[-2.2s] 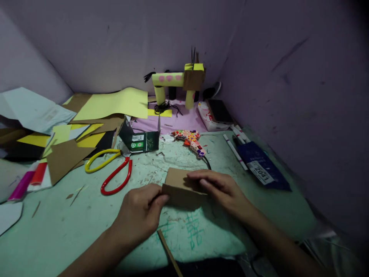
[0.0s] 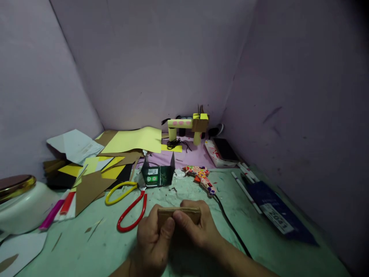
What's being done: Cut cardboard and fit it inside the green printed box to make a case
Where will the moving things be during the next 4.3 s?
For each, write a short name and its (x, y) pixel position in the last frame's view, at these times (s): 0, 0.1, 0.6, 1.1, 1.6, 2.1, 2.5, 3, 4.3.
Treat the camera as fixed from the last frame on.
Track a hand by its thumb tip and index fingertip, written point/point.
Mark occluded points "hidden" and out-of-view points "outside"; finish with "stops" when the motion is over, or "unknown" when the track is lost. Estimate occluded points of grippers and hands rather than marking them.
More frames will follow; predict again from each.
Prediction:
green and brown cardboard strip with colored dots: (179, 216) (178, 214) (174, 208) (179, 211) (183, 224) (175, 217) (166, 228) (166, 225) (176, 222)
left hand: (176, 214)/(174, 223) (174, 209)/(172, 217) (163, 189)/(161, 192) (168, 193)/(165, 194) (173, 201)/(168, 215) (167, 192)/(168, 209) (163, 216)/(172, 197) (167, 209)/(179, 201) (173, 199)/(179, 207)
right hand: (173, 210)/(188, 224) (173, 208)/(185, 220) (169, 225)/(182, 239) (172, 216)/(181, 235) (183, 197)/(189, 216) (181, 199)/(177, 186) (201, 238)/(185, 244) (199, 224)/(200, 226) (182, 198)/(186, 193)

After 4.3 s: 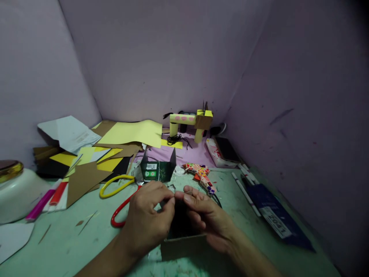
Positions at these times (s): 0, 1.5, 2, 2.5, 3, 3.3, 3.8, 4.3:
green and brown cardboard strip with colored dots: (182, 227) (177, 210) (177, 210) (177, 210) (177, 210) (177, 210) (177, 210) (194, 253)
green and brown folded cardboard with barcode: (157, 169) (155, 170) (162, 145) (177, 234) (179, 227) (184, 219) (182, 220) (181, 214)
left hand: (173, 197)/(178, 206) (139, 160)/(139, 163) (122, 182)/(128, 170) unknown
right hand: (183, 197)/(186, 191) (200, 182)/(199, 179) (221, 152)/(199, 171) (241, 271)/(189, 188) outside/(205, 187) (210, 266)/(193, 180) (206, 272)/(195, 181) (199, 272)/(191, 186)

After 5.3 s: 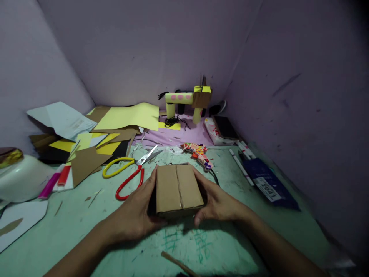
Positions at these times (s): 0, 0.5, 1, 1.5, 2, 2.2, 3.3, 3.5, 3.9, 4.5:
green and brown cardboard strip with colored dots: (180, 214) (179, 214) (175, 215) (173, 170) (170, 175) (170, 178) (152, 220) (159, 216) (170, 175) (173, 205)
green and brown folded cardboard with barcode: (178, 189) (178, 187) (178, 188) (166, 157) (175, 159) (175, 158) (171, 195) (172, 194) (173, 206) hidden
left hand: (168, 220)/(168, 168) (167, 220)/(161, 165) unknown
right hand: (196, 233)/(188, 163) (190, 223)/(185, 164) (184, 224)/(181, 167) (189, 155)/(176, 158) (195, 156)/(181, 161) (195, 159)/(184, 159) (179, 227)/(184, 168) (180, 233)/(183, 168) (181, 227)/(187, 174) (194, 226)/(197, 216)

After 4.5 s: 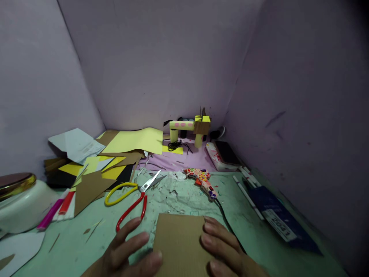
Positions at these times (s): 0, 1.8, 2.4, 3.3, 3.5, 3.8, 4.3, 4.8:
green and brown cardboard strip with colored dots: (182, 245) (170, 209) (165, 230) (165, 210) (165, 210) (165, 210) (165, 217) (175, 228)
green and brown folded cardboard with barcode: hidden (169, 175) (168, 197) (171, 198) (155, 177) (110, 151) (106, 160) (106, 160)
left hand: (145, 261)/(158, 254) (166, 193)/(153, 166) (171, 217)/(163, 171) (156, 225)/(161, 177) (141, 204)/(140, 163) (101, 158)/(102, 158) (154, 210)/(165, 201) (171, 254)/(174, 194)

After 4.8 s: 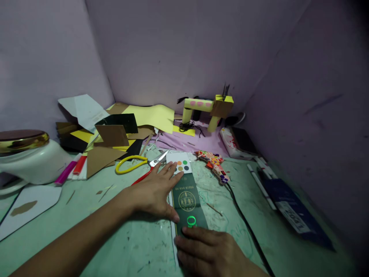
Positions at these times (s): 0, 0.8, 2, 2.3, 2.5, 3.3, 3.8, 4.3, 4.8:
green and brown cardboard strip with colored dots: (187, 202) (186, 204) (198, 189) (201, 192) (202, 191) (226, 168) (239, 163) (247, 161) (247, 162)
scissors with red and yellow handles: (141, 167) (141, 167) (141, 167) (141, 167) (141, 167) (145, 167) (142, 173) (170, 193) (173, 193)
left hand: (178, 223)/(183, 172) (176, 223)/(185, 171) (183, 188)/(185, 156) (185, 190)/(187, 160) (188, 189)/(188, 161) (143, 176)/(144, 176) (157, 165)/(154, 152) (166, 196)/(174, 172) (166, 202)/(177, 175)
right hand: (183, 276)/(177, 259) (190, 195)/(192, 181) (196, 190)/(190, 190) (200, 198)/(192, 198) (201, 180)/(191, 182) (225, 165)/(219, 163) (237, 162)/(236, 159) (244, 160)/(245, 158) (245, 161)/(242, 162)

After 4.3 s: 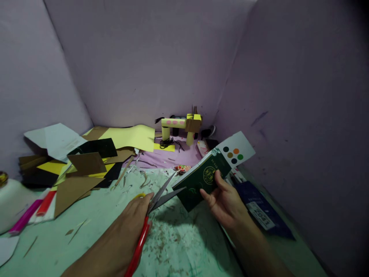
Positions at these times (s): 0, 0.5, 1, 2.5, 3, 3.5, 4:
green and brown cardboard strip with colored dots: (210, 173) (207, 175) (207, 176) (203, 179) stops
right hand: (212, 171)/(211, 170) (208, 174)/(207, 175) (209, 175)/(209, 176) (205, 179)/(204, 176) (203, 181)/(199, 180) (200, 184)/(194, 182) (200, 184)/(193, 183)

